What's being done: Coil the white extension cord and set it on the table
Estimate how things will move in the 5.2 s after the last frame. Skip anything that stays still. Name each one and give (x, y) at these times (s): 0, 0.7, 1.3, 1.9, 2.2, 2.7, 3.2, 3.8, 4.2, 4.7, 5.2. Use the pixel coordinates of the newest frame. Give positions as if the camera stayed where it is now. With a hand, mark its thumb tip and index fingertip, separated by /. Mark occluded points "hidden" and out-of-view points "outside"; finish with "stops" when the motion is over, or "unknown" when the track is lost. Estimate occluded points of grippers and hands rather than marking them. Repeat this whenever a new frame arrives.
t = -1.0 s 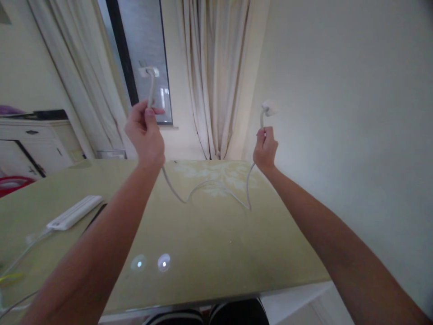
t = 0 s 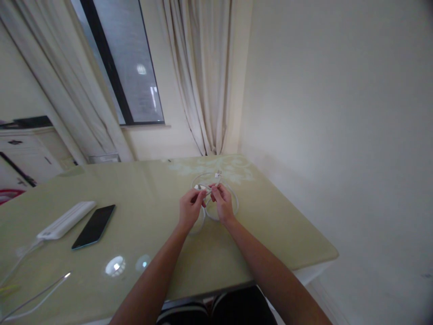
white extension cord: (210, 194) (203, 193) (201, 196) (207, 204) (201, 197) (214, 181) (203, 198) (211, 195) (213, 137) (204, 170) (204, 183)
left hand: (205, 191)/(207, 196) (207, 195)/(206, 189) (205, 193)/(203, 190) (189, 186)/(191, 188) (167, 179)/(168, 185) (80, 172)/(91, 172) unknown
right hand: (214, 186)/(209, 188) (212, 188)/(207, 190) (205, 195)/(212, 179) (202, 204)/(202, 193) (220, 191)/(212, 190) unknown

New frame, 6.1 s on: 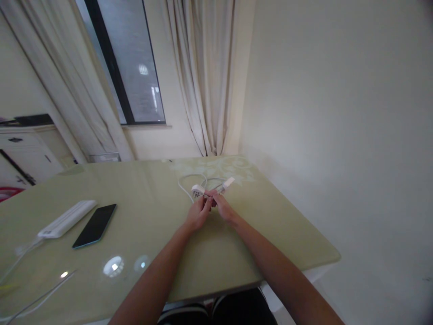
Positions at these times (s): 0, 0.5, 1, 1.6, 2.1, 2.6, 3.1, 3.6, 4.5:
left hand: (211, 198)/(210, 206) (208, 195)/(212, 207) (199, 191)/(204, 198) (207, 192)/(201, 193) (203, 191)/(199, 193) (211, 197)/(206, 197) (212, 202)/(206, 198) (209, 200)/(206, 197) (206, 198)/(205, 196)
right hand: (214, 191)/(200, 197) (210, 193)/(210, 208) (210, 192)/(212, 201) (213, 194)/(220, 178) (214, 198)/(211, 180) (215, 194)/(214, 180) (217, 188)/(220, 180) (208, 198)/(212, 179) (209, 197)/(207, 197)

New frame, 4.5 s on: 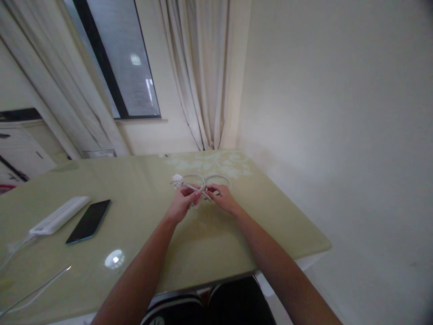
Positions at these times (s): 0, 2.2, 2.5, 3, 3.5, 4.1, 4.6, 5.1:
white extension cord: (204, 186) (194, 184) (195, 190) (190, 193) (196, 192) (200, 194) (199, 191) (222, 193)
left hand: (201, 192)/(200, 190) (144, 189)/(148, 189) (152, 185)/(157, 186) (154, 184)/(160, 187) (168, 182)/(174, 185) (183, 188)/(185, 191) (167, 180)/(168, 185) (90, 179)/(97, 183)
right hand: (204, 191)/(203, 191) (259, 170)/(254, 177) (254, 171)/(252, 174) (212, 190)/(209, 177) (189, 217)/(183, 211) (196, 208)/(183, 202) (202, 196)/(198, 195) (315, 173)/(314, 178)

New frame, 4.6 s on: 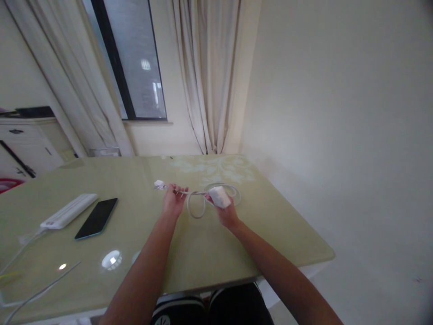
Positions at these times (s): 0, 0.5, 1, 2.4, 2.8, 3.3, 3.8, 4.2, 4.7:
white extension cord: (204, 194) (228, 197) (226, 185) (217, 225) (216, 229) (215, 228) (208, 215) stops
left hand: (173, 182)/(174, 187) (101, 177)/(109, 180) (163, 158)/(163, 153) (202, 190)/(205, 196) (209, 197)/(208, 196) (206, 193)/(202, 189) (192, 186)/(192, 190) (191, 186)/(191, 187) (189, 185)/(195, 187)
right hand: (208, 199)/(204, 197) (319, 182)/(317, 186) (252, 151)/(257, 157) (202, 197)/(203, 204) (206, 200)/(207, 205) (204, 200)/(203, 206) (212, 190)/(214, 179) (216, 190)/(214, 188) (216, 185)/(216, 185)

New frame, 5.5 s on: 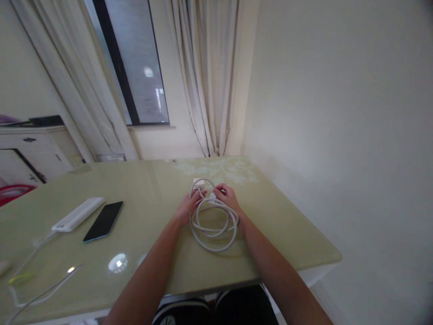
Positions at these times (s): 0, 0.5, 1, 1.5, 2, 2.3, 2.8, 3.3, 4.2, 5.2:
white extension cord: (213, 217) (214, 224) (214, 225) (209, 209) (209, 211) (209, 211) (198, 205) (202, 203) (218, 206) (220, 214)
left hand: (202, 192)/(204, 191) (208, 212)/(210, 192) (210, 214)/(209, 205) (202, 195)/(202, 193) (208, 206)/(201, 185) (208, 204)/(203, 185) (193, 188)/(202, 183) (184, 187)/(193, 188) unknown
right hand: (214, 190)/(216, 191) (221, 188)/(220, 188) (221, 190)/(220, 190) (211, 197)/(211, 198) (203, 203)/(207, 196) (206, 201)/(209, 201) (212, 188)/(205, 198) (232, 182)/(228, 185) (245, 177)/(241, 184) (221, 185)/(218, 191)

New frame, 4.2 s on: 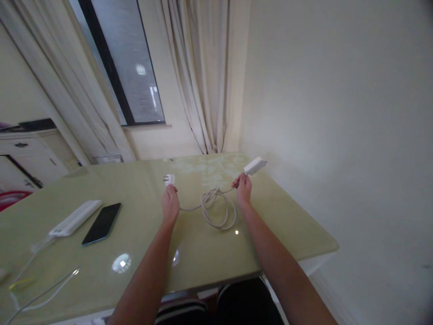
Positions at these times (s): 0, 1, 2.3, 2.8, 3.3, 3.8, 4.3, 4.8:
white extension cord: (216, 203) (219, 211) (150, 184) (150, 185) (149, 188) (150, 186) (167, 192) (212, 197)
right hand: (242, 172)/(238, 180) (218, 182)/(216, 188) (207, 197)/(206, 196) (208, 198)/(206, 198) (204, 206)/(200, 200) (200, 212)/(197, 199) (213, 186)/(211, 187) (215, 188)/(216, 190)

